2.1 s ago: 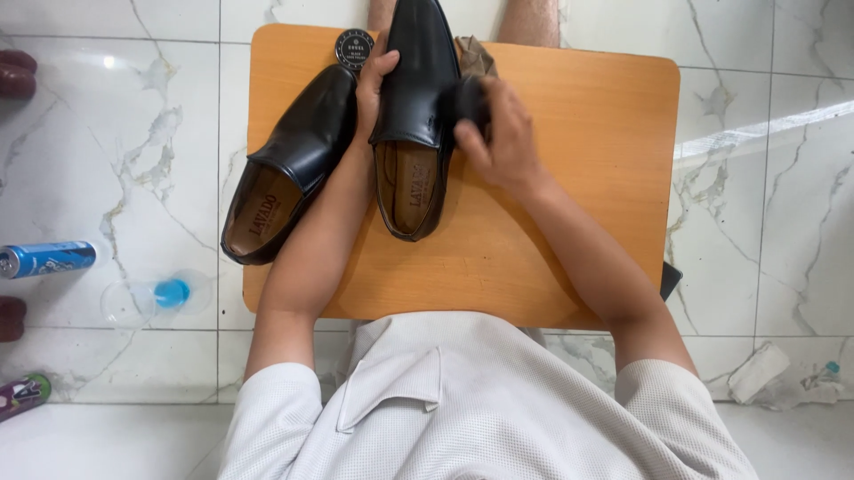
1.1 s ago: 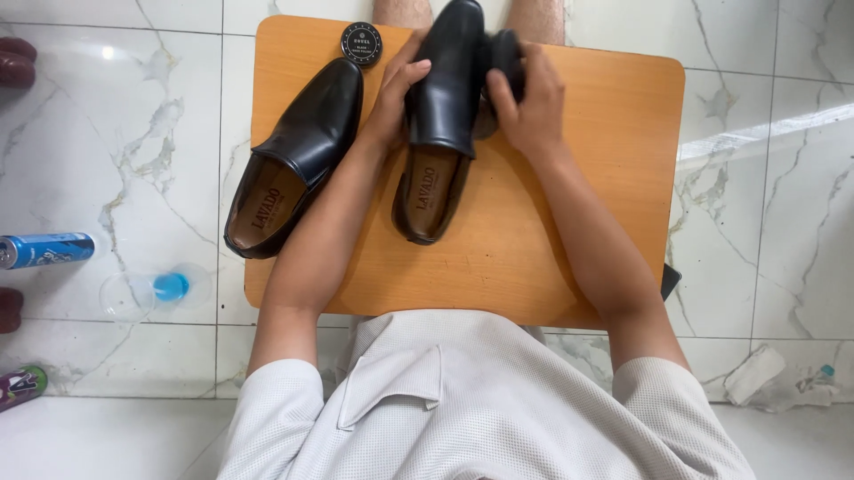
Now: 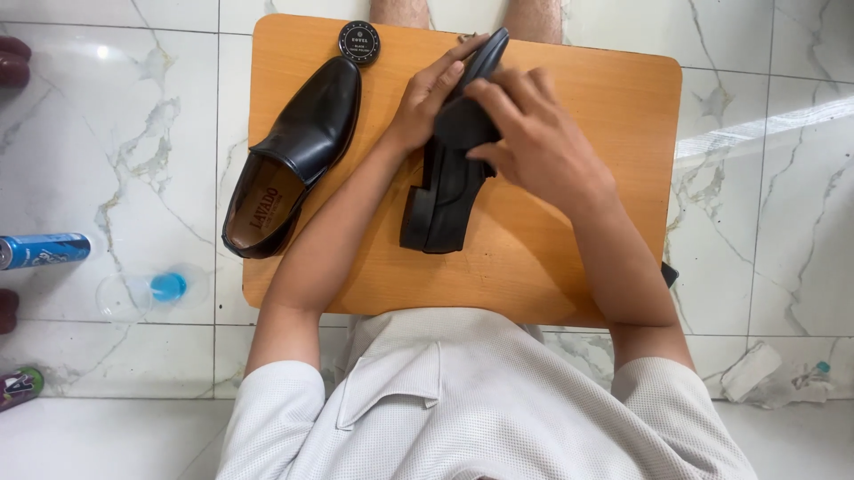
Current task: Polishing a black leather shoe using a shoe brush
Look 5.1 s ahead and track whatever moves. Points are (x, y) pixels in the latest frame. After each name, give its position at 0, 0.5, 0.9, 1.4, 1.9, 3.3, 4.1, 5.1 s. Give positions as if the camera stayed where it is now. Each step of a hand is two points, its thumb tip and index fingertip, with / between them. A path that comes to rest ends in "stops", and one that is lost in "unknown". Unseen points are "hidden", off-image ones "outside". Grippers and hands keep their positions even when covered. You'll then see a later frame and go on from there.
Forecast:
black oval shoe brush: (470, 117) (451, 180) (440, 214) (465, 161) (471, 148) (468, 157) (486, 107) (486, 114)
left hand: (460, 68)/(484, 40) (465, 73)/(487, 37) (470, 85)/(490, 43) (474, 86)/(488, 43) (471, 86)/(485, 44) (466, 86)/(484, 43) (462, 92)/(482, 42) (454, 94)/(480, 44)
right hand: (464, 151)/(466, 90) (464, 195)/(429, 158) (451, 257)/(422, 183) (452, 203)/(454, 120) (457, 188)/(468, 99) (476, 205)/(447, 129) (452, 151)/(476, 64) (474, 180)/(481, 76)

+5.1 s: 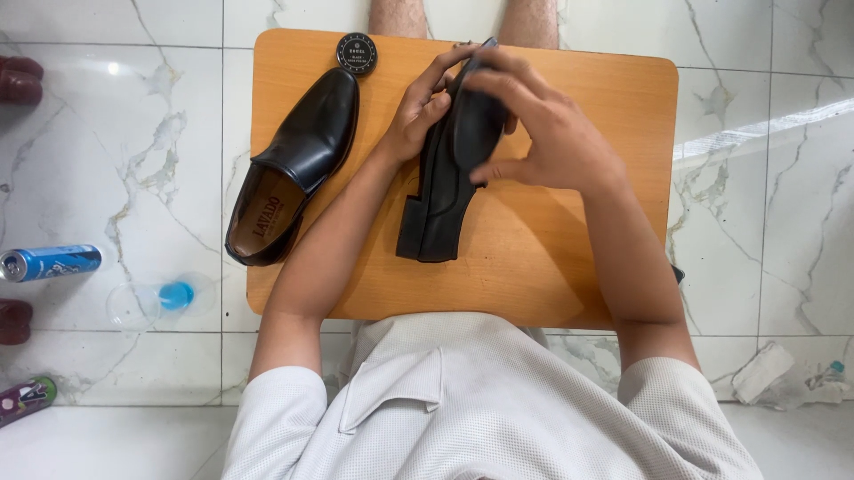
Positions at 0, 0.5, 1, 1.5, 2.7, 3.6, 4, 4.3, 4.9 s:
black oval shoe brush: (479, 117) (489, 85) (486, 92) (472, 132) (445, 203) (437, 224) (442, 210) (448, 204) (474, 185)
left hand: (447, 99)/(472, 49) (447, 105)/(475, 50) (451, 106)/(477, 53) (450, 103)/(477, 50) (461, 108)/(473, 53) stops
right hand: (470, 183)/(472, 81) (458, 133)/(497, 39) (457, 142)/(488, 47) (456, 186)/(458, 98) (444, 241)/(432, 167) (446, 258)/(424, 196) (445, 236)/(439, 178) (456, 237)/(443, 180) (475, 225)/(480, 154)

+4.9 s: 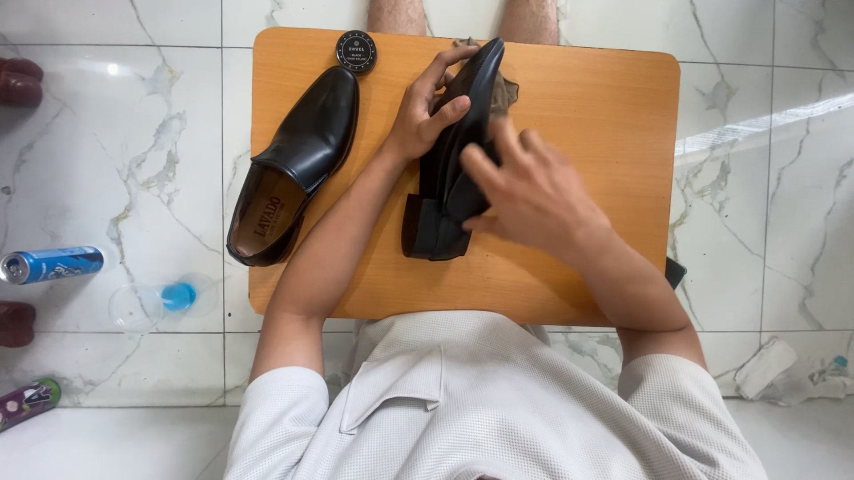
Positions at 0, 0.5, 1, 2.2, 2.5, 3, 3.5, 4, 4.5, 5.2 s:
black leather loafer: (454, 148) (449, 147) (443, 152) (432, 145) (433, 143) (428, 145) (430, 155) (438, 163) stops
black oval shoe brush: (474, 183) (452, 210) (473, 136) (473, 78) (470, 84) (485, 62) (509, 44) (512, 48) (504, 56) (511, 56)
left hand: (465, 106)/(474, 51) (452, 105)/(469, 48) (439, 108)/(466, 50) (426, 95)/(459, 37) (423, 93)/(457, 37) (414, 85)/(456, 62) (430, 103)/(472, 60) (438, 113)/(476, 64) stops
right hand: (475, 222)/(479, 152) (457, 241)/(449, 173) (446, 177)/(467, 95) (475, 87)/(480, 55) (468, 93)/(477, 65) (471, 94)/(500, 36) (526, 78)/(520, 12) (525, 54)/(516, 16) (519, 55)/(504, 25) (532, 66)/(515, 19)

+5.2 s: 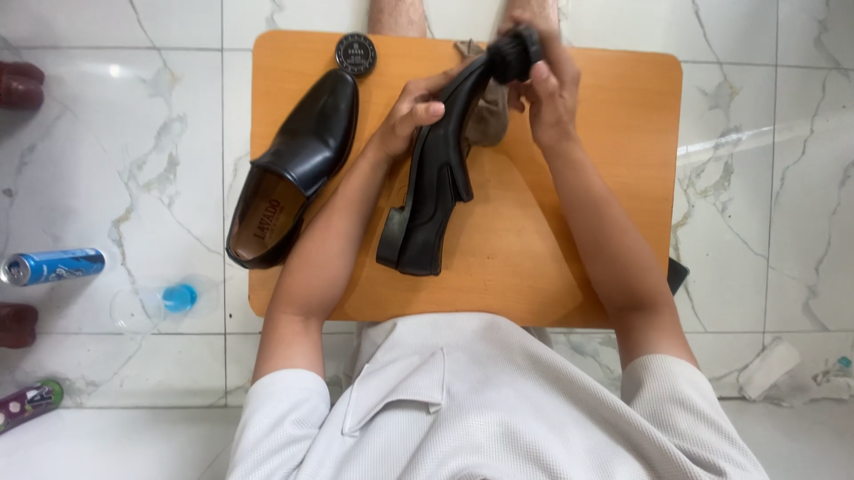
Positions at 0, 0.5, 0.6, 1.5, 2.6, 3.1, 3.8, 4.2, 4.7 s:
black leather loafer: (438, 164) (424, 149) (422, 140) (423, 127) (456, 129) (451, 128) stops
black oval shoe brush: (514, 55) (501, 58) (512, 47) (477, 94) (580, 100) (570, 95) (559, 106) (546, 127) (546, 111)
left hand: (439, 114)/(477, 63) (417, 82)/(465, 51) (409, 71)/(442, 59) (407, 88)/(416, 27) (450, 81)/(449, 36) (447, 78)/(444, 33) (441, 103)/(439, 21) (447, 108)/(457, 35) (465, 139)/(474, 73)
right hand: (535, 65)/(518, 18) (515, 63)/(504, 31) (521, 74)/(524, 15) (466, 125)/(482, 55) (629, 69)/(579, 112) (620, 68)/(557, 94) (598, 83)/(545, 96) (565, 122)/(536, 99) (567, 103)/(540, 94)

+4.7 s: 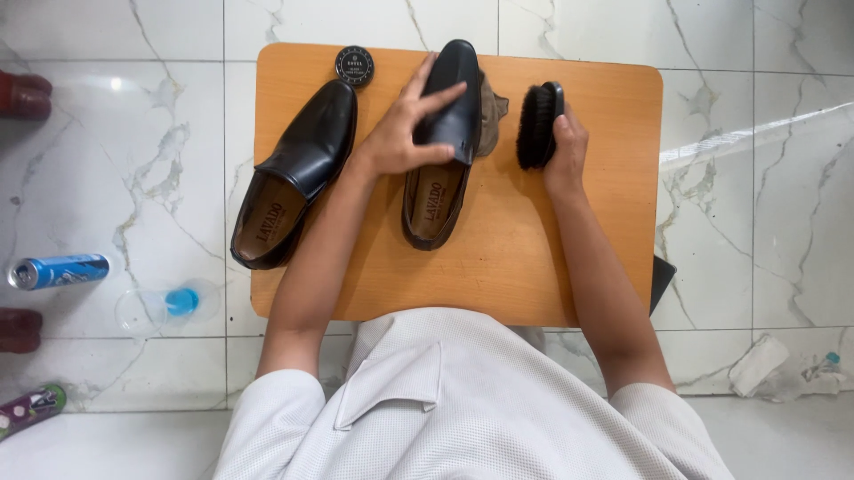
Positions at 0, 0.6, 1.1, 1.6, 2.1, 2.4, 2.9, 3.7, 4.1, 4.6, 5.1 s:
black leather loafer: (444, 144) (464, 148) (461, 148) (457, 146) (462, 146) (456, 145) (459, 146) stops
black oval shoe brush: (540, 125) (551, 105) (465, 204) (473, 153) (423, 227) (452, 179) (427, 233) (426, 238) (443, 207) (432, 225) (430, 228)
left hand: (461, 153)/(469, 89) (423, 142)/(450, 98) (426, 149)/(455, 101) (435, 149)/(455, 100) (437, 147)/(453, 101) (434, 145)/(453, 102) (435, 144)/(453, 101) (437, 143)/(460, 112) (442, 147)/(461, 113) (438, 147)/(459, 115) (449, 147)/(460, 122)
right hand: (560, 118)/(535, 109) (567, 112)/(553, 92) (458, 233)/(433, 195) (475, 175)/(454, 128) (439, 250)/(404, 216) (422, 195)/(437, 155) (404, 256)/(418, 225) (399, 264)/(420, 234) (404, 238)/(431, 206) (401, 246)/(424, 220) (402, 246)/(423, 219)

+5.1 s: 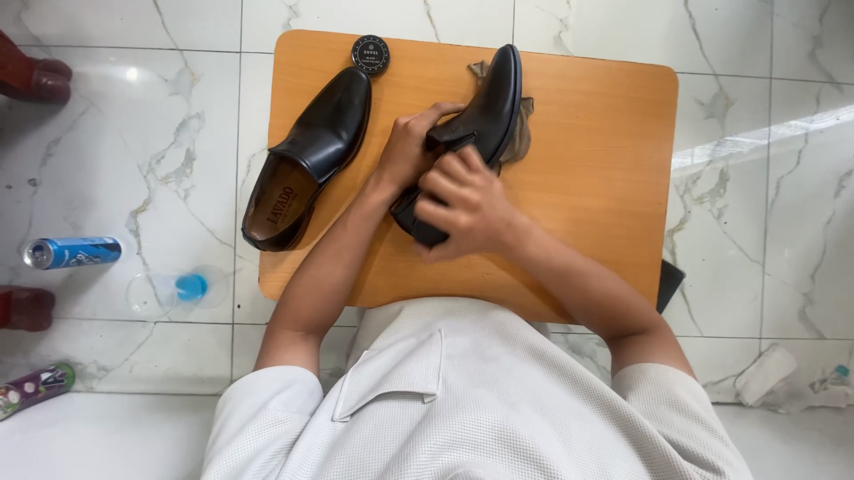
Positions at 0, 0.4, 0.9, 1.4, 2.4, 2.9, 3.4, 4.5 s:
black oval shoe brush: (436, 216) (466, 184) (462, 188) (469, 178) (597, 101) (437, 225) (430, 225) (452, 199)
crumpled brown cloth: (519, 125) (519, 125) (519, 125) (519, 125) (565, 106) (605, 112) stops
left hand: (458, 139)/(469, 112) (461, 141)/(473, 113) (452, 144)/(472, 113) (458, 143)/(473, 112) (433, 133)/(447, 107) (448, 140)/(447, 131) (441, 136)/(439, 133) (442, 140)/(446, 131)
right hand: (409, 235)/(430, 207) (423, 205)/(459, 177) (419, 209)/(451, 178) (431, 202)/(464, 170) (620, 60)/(607, 56) (411, 250)/(427, 218) (402, 252)/(419, 220) (418, 215)/(446, 184)

